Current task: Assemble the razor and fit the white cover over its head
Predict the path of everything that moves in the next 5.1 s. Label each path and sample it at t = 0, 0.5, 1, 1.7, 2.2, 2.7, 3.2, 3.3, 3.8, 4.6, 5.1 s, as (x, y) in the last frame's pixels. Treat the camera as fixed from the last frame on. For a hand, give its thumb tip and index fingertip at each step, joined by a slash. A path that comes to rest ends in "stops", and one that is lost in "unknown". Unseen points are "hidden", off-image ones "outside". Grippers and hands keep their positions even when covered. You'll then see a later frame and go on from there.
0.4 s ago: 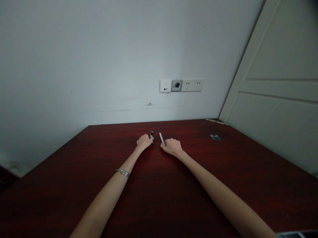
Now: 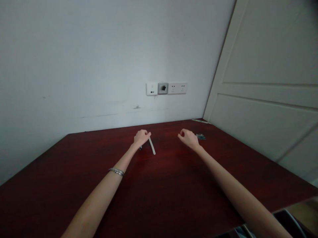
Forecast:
clear case of razor cartridges: (201, 137) (201, 137) (201, 137) (201, 136) (176, 133) (156, 136) (151, 136) (153, 135) (153, 140) stops
left hand: (150, 133)/(148, 137) (192, 137)/(189, 131) (206, 139)/(203, 132) (203, 137)/(201, 130) (177, 136)/(176, 129) (155, 141)/(154, 134) (148, 140)/(146, 132) (144, 136)/(142, 131) (128, 129)/(128, 131) (137, 140)/(133, 144) (139, 142)/(134, 143)
right hand: (179, 135)/(181, 136) (215, 139)/(212, 136) (215, 139)/(211, 137) (214, 139)/(211, 137) (185, 136)/(182, 128) (159, 142)/(156, 133) (152, 141)/(151, 135) (154, 140)/(152, 134) (155, 143)/(152, 137) (154, 142)/(153, 135) (156, 138)/(155, 132)

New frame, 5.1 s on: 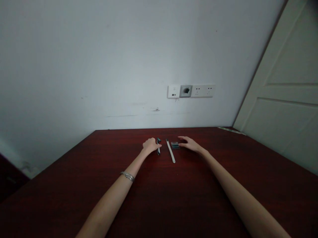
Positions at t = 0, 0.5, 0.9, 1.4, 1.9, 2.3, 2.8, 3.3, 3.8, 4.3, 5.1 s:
black and silver razor handle: (158, 147) (158, 147) (160, 140) (168, 139) (168, 134) (168, 139) (168, 144) stops
dark razor cartridge head: (159, 139) (158, 139) (160, 130) (168, 127) (172, 123) (165, 129) (164, 133) stops
left hand: (161, 146)/(156, 146) (161, 148)/(157, 147) (162, 139)/(159, 144) (170, 138)/(167, 143) (159, 129)/(163, 138) (157, 122)/(166, 125) (161, 126)/(172, 129) (163, 129)/(172, 130) (163, 129)/(171, 130) (164, 130)/(171, 131) (162, 132)/(162, 133)
right hand: (179, 144)/(178, 137) (181, 139)/(179, 133) (179, 134)/(177, 132) (170, 134)/(167, 135) (171, 130)/(170, 131) (168, 133)/(167, 137) (165, 133)/(165, 140) stops

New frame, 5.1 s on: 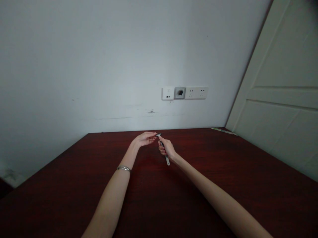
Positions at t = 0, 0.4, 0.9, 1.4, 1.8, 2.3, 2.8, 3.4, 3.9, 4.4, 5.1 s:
black and silver razor handle: (162, 145) (163, 146) (163, 145) (170, 137) (172, 137) (171, 138) (168, 136) (163, 137) (163, 138) stops
dark razor cartridge head: (158, 135) (158, 135) (159, 135) (152, 137) (154, 143) (153, 144) (153, 146) (152, 146) (152, 146) hidden hidden
left hand: (156, 134)/(156, 135) (157, 135)/(157, 135) (157, 135)/(158, 135) (151, 137)/(151, 138) (152, 143)/(153, 143) (151, 145)/(153, 145) (152, 143)/(151, 144) (152, 144)/(150, 146) (157, 142)/(157, 144) (164, 145)/(165, 142) (163, 142)/(163, 142)
right hand: (159, 136)/(160, 144) (159, 136)/(160, 144) (160, 136)/(160, 144) (169, 129)/(167, 136) (170, 128)/(168, 134) (169, 129)/(167, 136) (167, 131)/(164, 132) (162, 134)/(163, 133) (162, 135)/(163, 134) (160, 136)/(160, 134) (165, 150)/(166, 148)

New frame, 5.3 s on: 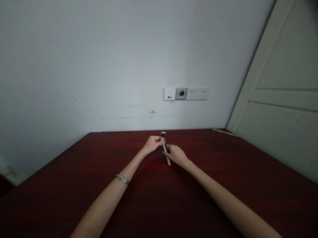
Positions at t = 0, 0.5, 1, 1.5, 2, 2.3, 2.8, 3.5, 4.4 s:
white toothbrush with dark bristles: (166, 154) (167, 153) (169, 144) (179, 125) (174, 130) (177, 130) (177, 131) (174, 130) (175, 133)
right hand: (164, 152)/(167, 149) (166, 154)/(167, 153) (169, 146)/(166, 144) (181, 130)/(177, 124) (180, 133)/(170, 128) (185, 133)/(173, 129) (183, 133)/(172, 129) (180, 134)/(170, 130) (181, 135)/(172, 132)

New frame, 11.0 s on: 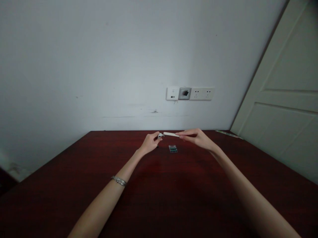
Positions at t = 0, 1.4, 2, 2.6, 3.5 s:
white toothbrush with dark bristles: (178, 136) (172, 140) (172, 137) (178, 134) (179, 134)
right hand: (180, 138)/(175, 135) (176, 141)/(169, 138) (176, 140)/(168, 137) (181, 136)/(175, 133) (176, 131)/(173, 126)

